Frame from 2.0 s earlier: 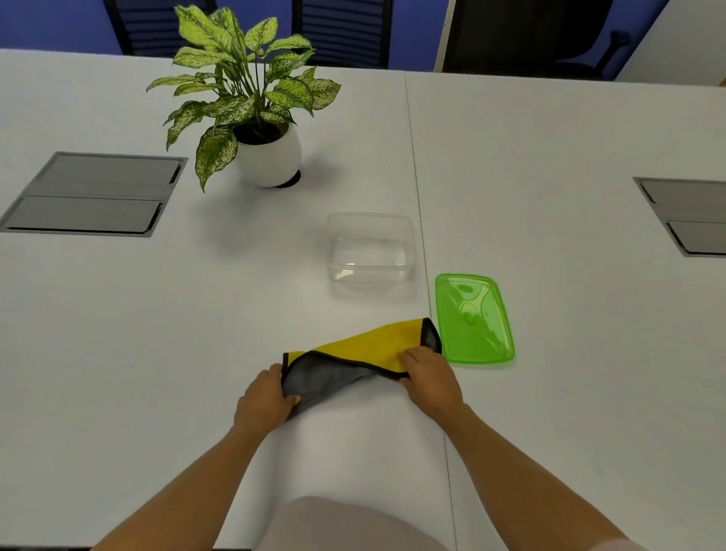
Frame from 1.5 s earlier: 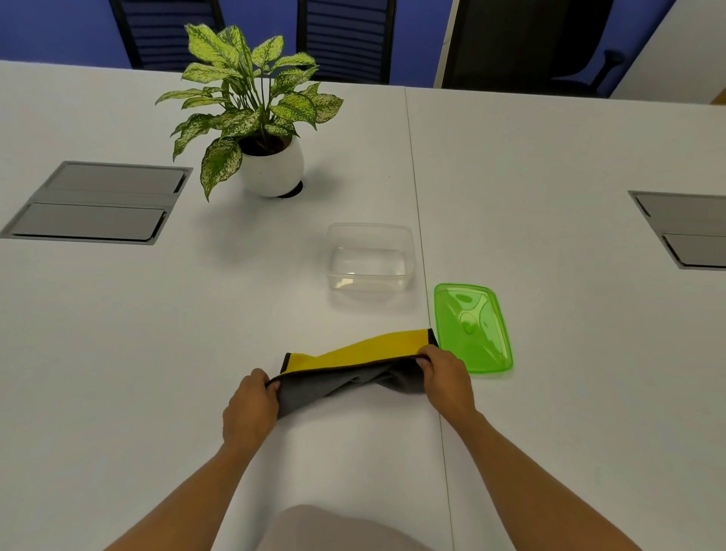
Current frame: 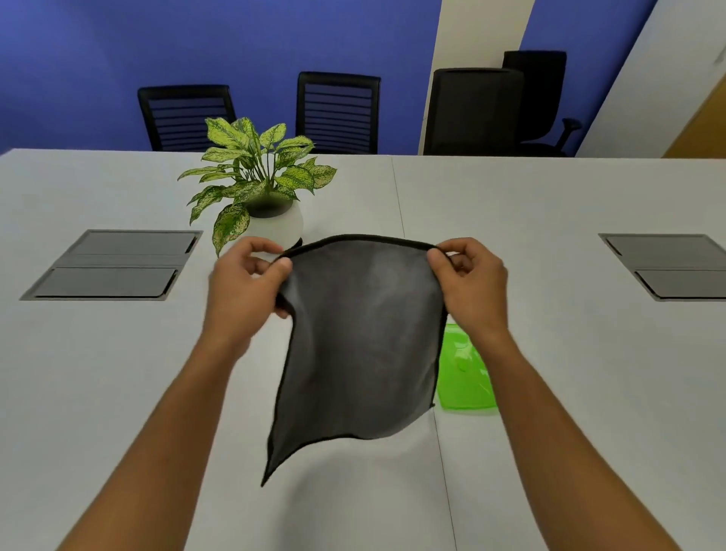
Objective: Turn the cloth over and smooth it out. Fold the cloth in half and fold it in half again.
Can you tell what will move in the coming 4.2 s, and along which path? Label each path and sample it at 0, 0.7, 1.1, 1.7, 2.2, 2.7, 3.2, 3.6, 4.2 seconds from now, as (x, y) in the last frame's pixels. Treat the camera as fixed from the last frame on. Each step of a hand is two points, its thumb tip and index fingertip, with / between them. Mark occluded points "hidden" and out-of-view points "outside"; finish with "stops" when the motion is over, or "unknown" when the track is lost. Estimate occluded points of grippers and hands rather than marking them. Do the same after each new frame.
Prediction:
yellow and grey cloth: (361, 341) (360, 347) (352, 344) (358, 344) (368, 343) (373, 321) (364, 329) (371, 294) (371, 413)
left hand: (286, 259)/(282, 249) (352, 295)/(356, 260) (361, 283)/(359, 267) (362, 288)/(366, 275) (351, 297)/(344, 284) (319, 279)/(306, 261) (313, 263)/(307, 256) (318, 256)/(309, 248) (327, 428)/(321, 420)
right hand: (431, 249)/(435, 254) (378, 283)/(368, 263) (387, 274)/(366, 269) (379, 280)/(368, 268) (390, 284)/(381, 273) (440, 269)/(434, 245) (434, 266)/(424, 246) (449, 257)/(436, 234) (429, 419)/(417, 400)

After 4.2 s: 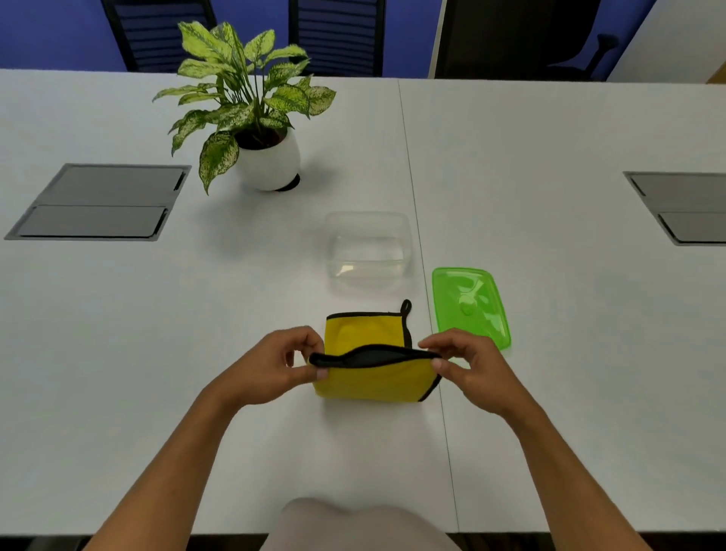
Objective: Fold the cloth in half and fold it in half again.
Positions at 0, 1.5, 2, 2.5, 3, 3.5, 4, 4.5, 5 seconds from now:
yellow and grey cloth: (372, 357) (367, 359) (365, 363) (366, 364) (365, 347) (365, 314) (369, 296) (371, 291) (367, 332)
left hand: (327, 370)/(321, 363) (333, 347)/(318, 337) (339, 376)/(320, 356) (336, 411)/(315, 360) (325, 379)/(314, 350) (307, 270)/(290, 269) (314, 277)/(311, 259) (312, 271)/(313, 261) (312, 271)/(304, 267)
right hand: (432, 363)/(421, 344) (405, 362)/(417, 343) (398, 385)/(410, 364) (408, 417)/(406, 380) (416, 378)/(416, 349) (430, 279)/(431, 265) (421, 284)/(429, 249) (430, 273)/(438, 260) (412, 290)/(398, 293)

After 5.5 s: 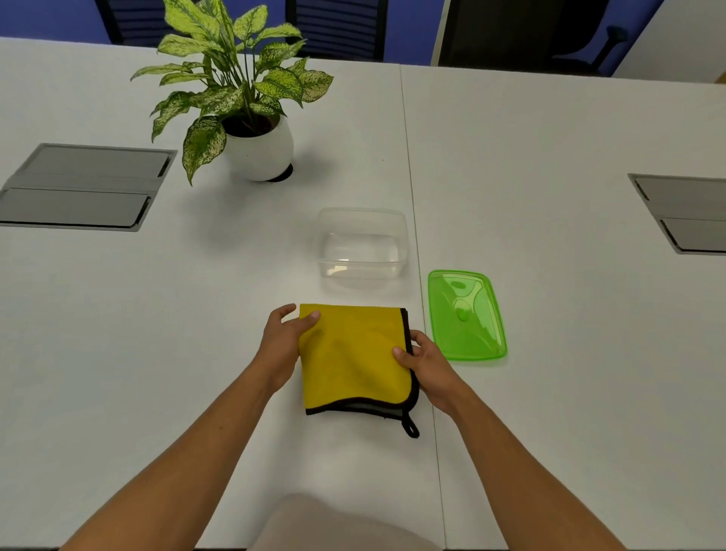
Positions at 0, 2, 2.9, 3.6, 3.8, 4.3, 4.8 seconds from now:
yellow and grey cloth: (357, 358) (363, 345) (359, 345) (360, 338) (356, 339) (356, 344) (356, 346)
left hand: (315, 313)/(298, 306) (312, 367)/(328, 348) (314, 330)/(317, 342) (332, 343)/(322, 341) (332, 350)/(310, 317) (328, 352)/(328, 344) (318, 346)/(323, 342)
right hand: (393, 348)/(394, 336) (391, 363)/(394, 338) (395, 391)/(395, 354) (398, 338)/(399, 344) (393, 336)/(396, 332) (388, 359)/(386, 333) (388, 360)/(394, 342)

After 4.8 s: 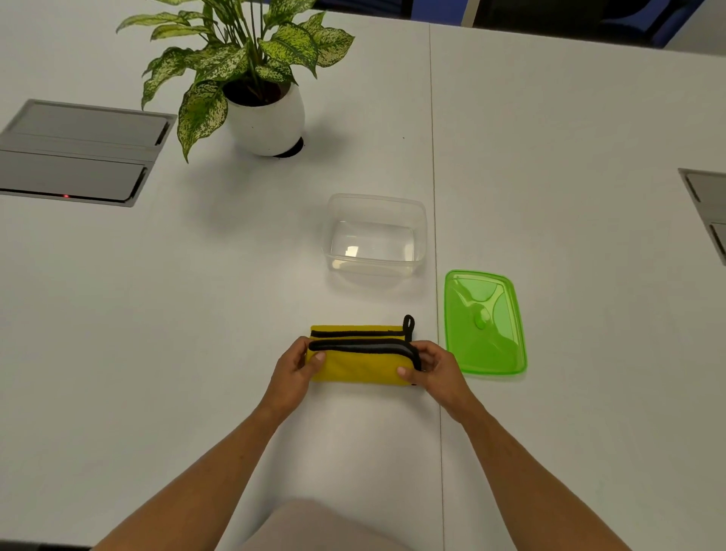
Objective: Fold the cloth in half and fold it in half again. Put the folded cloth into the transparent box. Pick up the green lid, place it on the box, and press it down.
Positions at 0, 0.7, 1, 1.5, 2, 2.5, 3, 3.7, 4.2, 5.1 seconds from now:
yellow and grey cloth: (363, 354) (360, 357) (359, 359) (362, 339) (379, 254) (378, 226) (379, 239) (378, 239) (378, 236) (372, 236)
left hand: (322, 353)/(328, 349) (320, 342)/(306, 336) (323, 341)/(307, 339) (323, 329)/(321, 320) (338, 235)/(325, 225) (343, 215)/(342, 202) (344, 225)/(346, 224) (339, 234)/(340, 234) (340, 213)/(348, 208) (322, 230)/(318, 222)
right hand: (397, 372)/(405, 351) (398, 360)/(409, 349) (387, 361)/(408, 355) (393, 354)/(401, 334) (417, 255)/(436, 225) (410, 223)/(416, 209) (411, 232)/(412, 230) (414, 225)/(411, 215) (411, 223)/(409, 215) (471, 315)/(525, 315)

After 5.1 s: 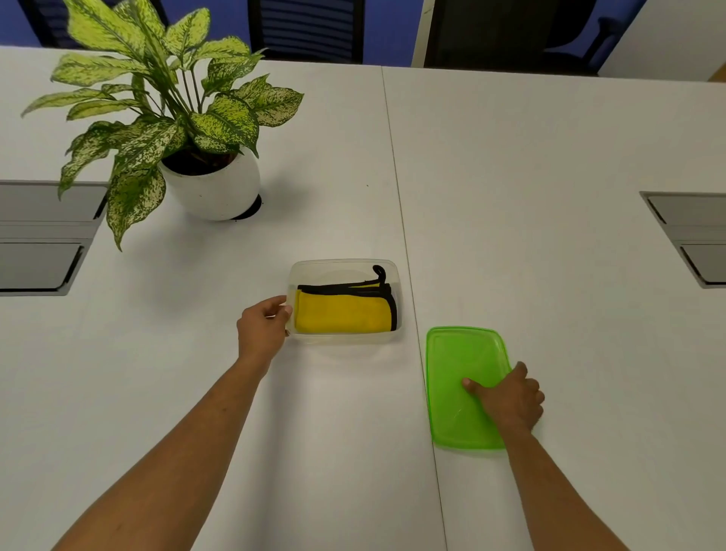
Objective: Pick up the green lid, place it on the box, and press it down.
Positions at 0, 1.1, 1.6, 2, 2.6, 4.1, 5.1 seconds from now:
green plastic lid: (470, 386) (345, 295) stops
left hand: (286, 307)/(281, 296) (285, 307)/(288, 298) (288, 303)/(291, 302) (288, 306)/(291, 300) (290, 309)/(282, 293) (304, 273)/(302, 258) (303, 262)/(288, 264)
right hand: (461, 381)/(518, 373) (346, 329)/(319, 293) (328, 339)/(320, 302) (329, 339)/(320, 304) (331, 349)/(319, 308) (349, 297)/(374, 265) (348, 297)/(373, 265)

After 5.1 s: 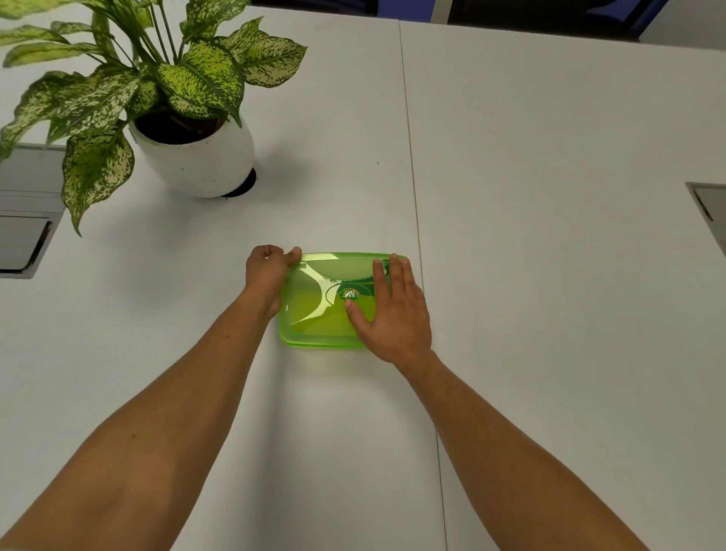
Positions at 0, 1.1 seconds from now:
left hand: (301, 253)/(284, 255) (283, 275)/(281, 300)
right hand: (352, 298)/(382, 261) (413, 286)/(413, 295)

